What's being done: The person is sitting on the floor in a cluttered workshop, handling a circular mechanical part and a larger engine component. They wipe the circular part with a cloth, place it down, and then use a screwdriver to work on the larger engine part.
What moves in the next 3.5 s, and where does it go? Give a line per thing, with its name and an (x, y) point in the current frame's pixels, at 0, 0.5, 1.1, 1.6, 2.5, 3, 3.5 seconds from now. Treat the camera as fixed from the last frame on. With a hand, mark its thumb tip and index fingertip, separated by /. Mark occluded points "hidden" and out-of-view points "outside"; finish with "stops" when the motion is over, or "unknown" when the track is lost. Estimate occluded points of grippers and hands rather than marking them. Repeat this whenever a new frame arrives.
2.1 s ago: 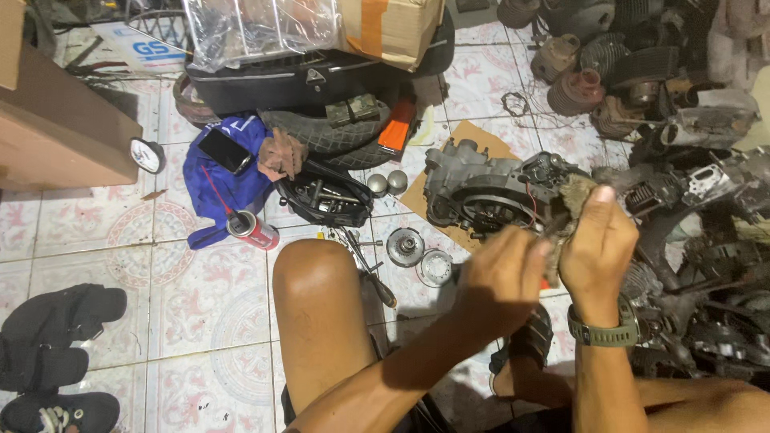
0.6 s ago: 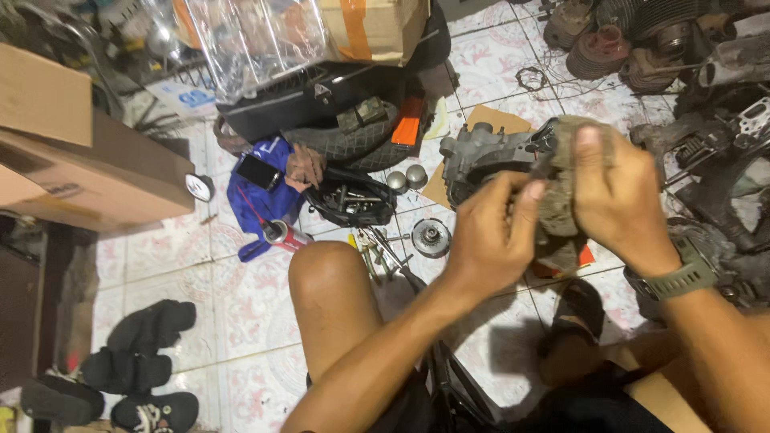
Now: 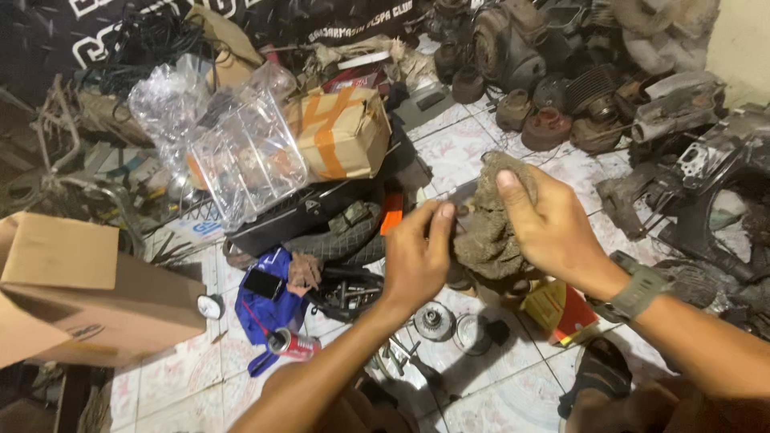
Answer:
dirty olive-brown rag: (493, 226) (450, 212) (437, 196) (436, 183) (442, 187) (466, 177) (438, 208)
dark segmented clutch friction plate: (463, 223) (435, 213) (429, 216) (432, 213) (435, 221) (423, 187) (415, 197)
left hand: (445, 213)/(463, 219) (428, 159)/(464, 173) (404, 164)/(461, 177) (410, 171)/(448, 165) (415, 171)/(461, 164) (391, 163)/(442, 166) (380, 166)/(426, 165)
right hand: (503, 184)/(497, 204) (457, 208)/(454, 198) (432, 211)/(440, 185) (436, 206)/(428, 183) (440, 208)/(432, 173) (425, 249)/(415, 220) (458, 233)/(433, 200)

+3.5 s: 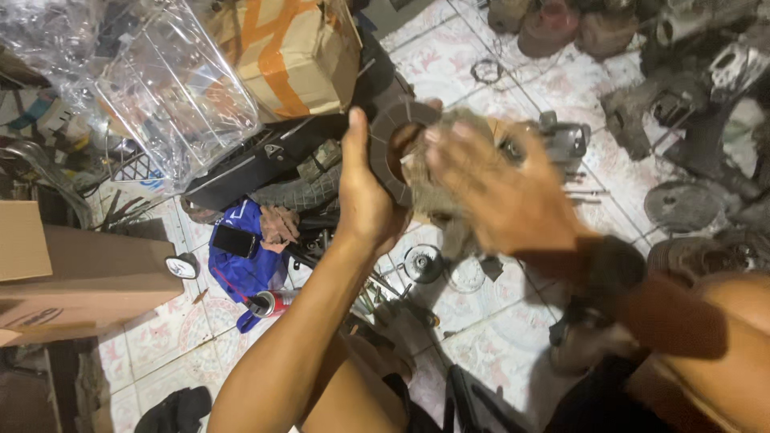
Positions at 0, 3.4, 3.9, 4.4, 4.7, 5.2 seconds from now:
dirty olive-brown rag: (443, 168) hidden hidden (341, 197) (351, 196) (368, 216)
dark segmented clutch friction plate: (407, 147) (420, 262) stops
right hand: (468, 197)/(438, 162) (425, 293)/(417, 247) (471, 261)/(483, 261) (473, 255)/(483, 258) (480, 264)/(487, 264) (491, 261)/(493, 259)

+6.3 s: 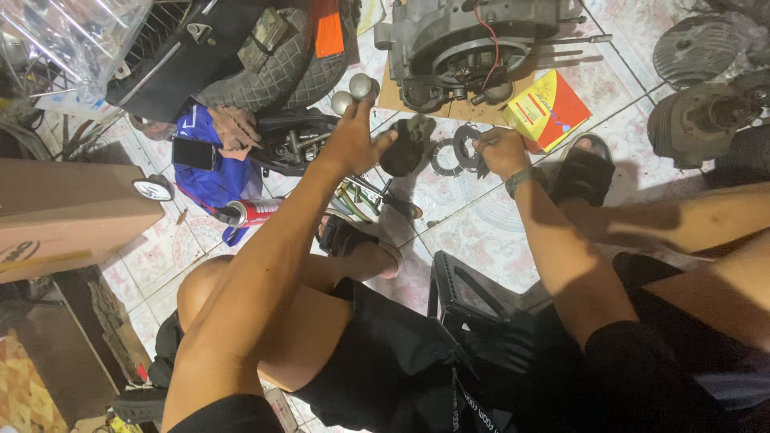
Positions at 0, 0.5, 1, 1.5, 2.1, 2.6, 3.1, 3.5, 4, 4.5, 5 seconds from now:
dirty olive-brown rag: (405, 142) (404, 144) (405, 144) (364, 131) (366, 148) stops
silver steel clutch plate: (470, 147) (440, 143) (470, 156) (465, 151) (448, 140) (377, 64) (361, 68) (438, 131) (453, 165) (450, 154) (448, 159)
small dark sandpaper piece: (484, 166) (473, 149) (487, 168) (480, 171) (476, 154) (465, 84) (485, 50) (476, 140) (483, 163) stops
left hand: (393, 138)/(373, 110) (405, 142)/(392, 121) (396, 155)/(389, 134) (346, 151)/(339, 145) (437, 136)/(420, 135) (367, 56)/(379, 77) (283, 31)/(371, 35) (427, 103)/(425, 119) (438, 168)/(439, 174) (446, 169)/(442, 171) (388, 194)/(384, 198)
right hand: (473, 146)/(477, 140) (456, 138)/(457, 130) (480, 153)/(479, 148) (476, 151)/(476, 146) (465, 133)/(463, 127) (455, 116)/(455, 87) (471, 111)/(464, 89) (482, 157)/(477, 144) (486, 157)/(483, 156) (479, 158)/(482, 153) (477, 161)/(478, 156)

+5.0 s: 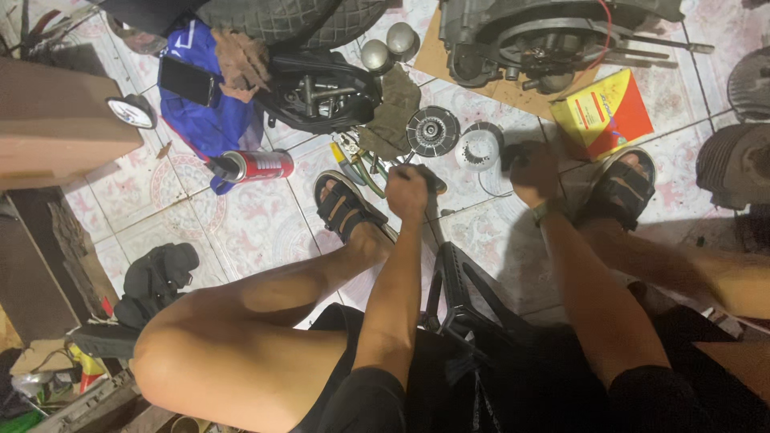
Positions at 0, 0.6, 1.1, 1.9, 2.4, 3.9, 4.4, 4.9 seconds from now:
left hand: (410, 176)/(402, 178) (399, 170)/(383, 163) (380, 165)/(368, 159) (407, 170)/(401, 156) (414, 170)/(400, 157) (383, 161)/(375, 159) (370, 169)/(371, 167) (375, 174)/(372, 165)
right hand: (515, 158)/(517, 151) (458, 184)/(459, 179) (458, 199)/(454, 188) (459, 202)/(453, 190) (457, 193)/(456, 185) (463, 200)/(457, 190) (461, 202)/(457, 190) (430, 213)/(434, 184)

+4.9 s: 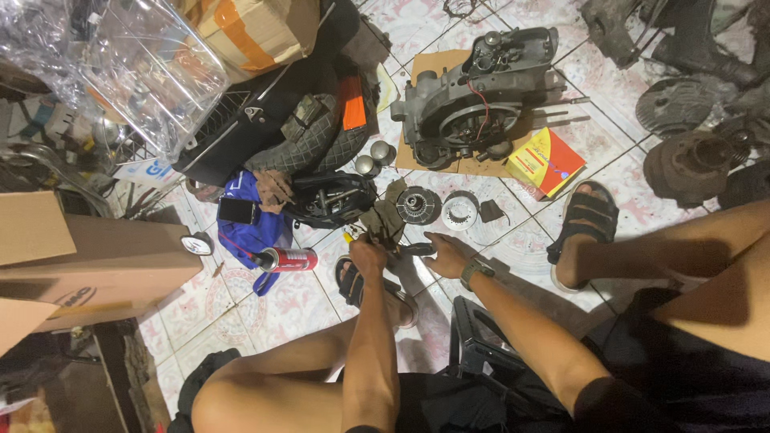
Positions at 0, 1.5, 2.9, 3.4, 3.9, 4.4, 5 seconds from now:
slim metal screwdriver tool: (361, 237) (399, 74) (483, 19) (484, 29) (478, 23) (470, 26) (465, 46)
left hand: (376, 245)/(373, 240) (396, 93)/(388, 81) (469, 24)/(473, 29) (473, 36)/(484, 30) (469, 44)/outside (444, 49)/(443, 23) (460, 69)/(465, 61)
right hand: (423, 264)/(423, 242) (419, 96)/(408, 66) (490, 32)/(499, 42) (489, 44)/(491, 42) (482, 40)/(492, 40) (484, 46)/(485, 42) (495, 45)/(484, 52)

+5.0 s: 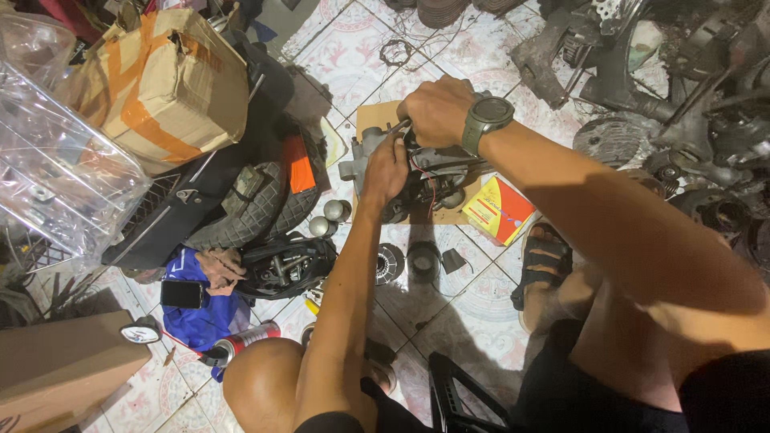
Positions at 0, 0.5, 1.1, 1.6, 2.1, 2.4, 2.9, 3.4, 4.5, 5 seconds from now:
slim metal screwdriver tool: (401, 125) (404, 120) (410, 130) (398, 111) (395, 130) (402, 106) (410, 103) (407, 105) (407, 102) (399, 110)
left hand: (399, 146)/(404, 134) (412, 143)/(414, 133) (417, 143)/(418, 135) (389, 143)/(395, 135) (385, 149)/(398, 151) (385, 149)/(396, 148) (386, 150)/(397, 147) (385, 148)/(396, 166) (386, 156)/(393, 173) (388, 157)/(393, 172)
right hand: (430, 128)/(420, 133) (422, 131)/(424, 132) (418, 130)/(420, 108) (425, 130)/(402, 104) (414, 132)/(393, 134) (415, 127)/(416, 118) (413, 124)/(422, 118) (406, 118)/(418, 112) (410, 108)/(422, 115) (398, 118)/(415, 114)

